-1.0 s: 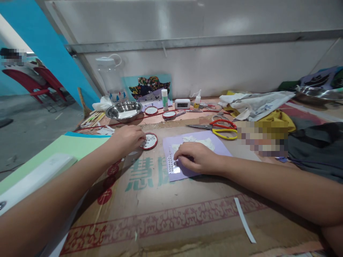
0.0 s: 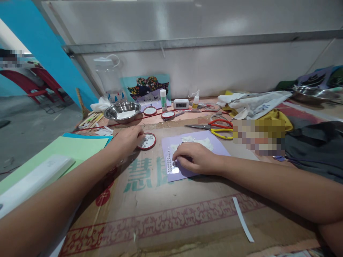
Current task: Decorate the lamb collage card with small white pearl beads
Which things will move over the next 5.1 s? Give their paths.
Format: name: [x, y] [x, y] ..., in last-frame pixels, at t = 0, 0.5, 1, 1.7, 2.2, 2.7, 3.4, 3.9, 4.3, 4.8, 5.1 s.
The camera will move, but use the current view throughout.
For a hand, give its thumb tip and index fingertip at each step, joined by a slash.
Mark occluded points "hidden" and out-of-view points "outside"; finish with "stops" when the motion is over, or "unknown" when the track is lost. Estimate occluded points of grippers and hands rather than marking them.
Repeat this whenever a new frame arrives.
left hand: [143, 135]/[141, 138] [171, 152]/[171, 143] [176, 154]/[175, 145] [174, 153]/[174, 155] [175, 151]/[175, 154] [175, 151]/[174, 151] [174, 152]/[175, 154] [175, 152]/[175, 153] [174, 150]/[173, 152] [176, 153]/[174, 153] [177, 155]/[175, 156]
right hand: [179, 159]/[173, 162] [176, 152]/[170, 149] [173, 154]/[169, 154] [175, 151]/[169, 152] [175, 150]/[171, 151] [175, 151]/[171, 153] [175, 151]/[170, 151] [176, 150]/[173, 152] [175, 150]/[171, 149] [176, 152]/[173, 153] [177, 155]/[174, 157]

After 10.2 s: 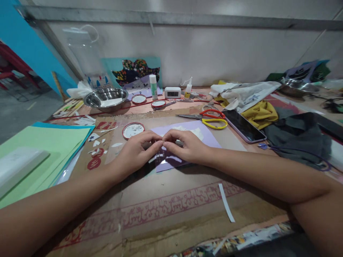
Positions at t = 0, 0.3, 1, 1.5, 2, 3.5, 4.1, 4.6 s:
left hand: [163, 143]/[164, 145] [162, 143]/[164, 145] [163, 143]/[165, 144] [163, 143]/[164, 146] [164, 144]/[166, 145] [159, 139]/[159, 144] stops
right hand: [164, 145]/[163, 146] [166, 144]/[164, 147] [168, 143]/[164, 146] [166, 146]/[163, 148] [167, 146]/[166, 148] [169, 138]/[163, 141] [164, 144]/[162, 146] [165, 152]/[168, 163]

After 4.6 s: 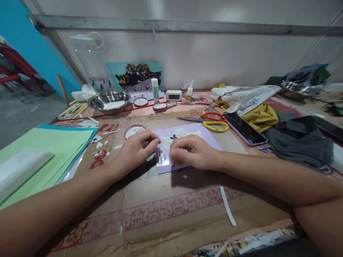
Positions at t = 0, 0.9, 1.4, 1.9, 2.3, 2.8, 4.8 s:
right hand: [167, 154]/[170, 165] [165, 169]/[176, 179] [165, 147]/[164, 149] [168, 145]/[164, 148] [166, 146]/[164, 147] [166, 146]/[162, 147] [169, 192]/[190, 195]

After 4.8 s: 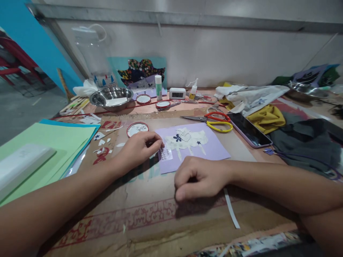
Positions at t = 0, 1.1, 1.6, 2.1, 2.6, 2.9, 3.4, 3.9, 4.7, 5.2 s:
left hand: [162, 142]/[162, 148] [167, 145]/[167, 150] [164, 145]/[164, 141] [164, 147]/[166, 143] [164, 147]/[166, 145] [164, 146]/[166, 144] [164, 147]/[166, 145] [163, 147]/[164, 144] [135, 130]/[137, 134] unknown
right hand: [175, 195]/[195, 197] [169, 145]/[168, 146] [173, 142]/[171, 142] [169, 149]/[168, 152] [168, 151]/[167, 154] [169, 151]/[168, 156] [173, 162]/[172, 166] [174, 156]/[180, 164] [175, 146]/[180, 155] [173, 148]/[177, 156]

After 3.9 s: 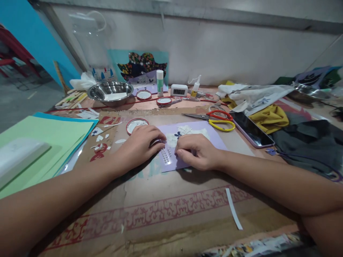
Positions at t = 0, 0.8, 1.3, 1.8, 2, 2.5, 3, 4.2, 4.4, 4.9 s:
tiny white bead piece: hidden hidden hidden hidden hidden hidden hidden [160, 129] [172, 136] [169, 138]
left hand: [164, 145]/[164, 141] [135, 126]/[137, 130] unknown
right hand: [176, 154]/[182, 163] [177, 144]/[181, 154] [175, 145]/[179, 155] [174, 147]/[178, 155] [173, 147]/[178, 156] [172, 148]/[179, 156] [172, 151]/[176, 158] [173, 142]/[172, 140] [174, 139]/[173, 138] [174, 138]/[172, 140]

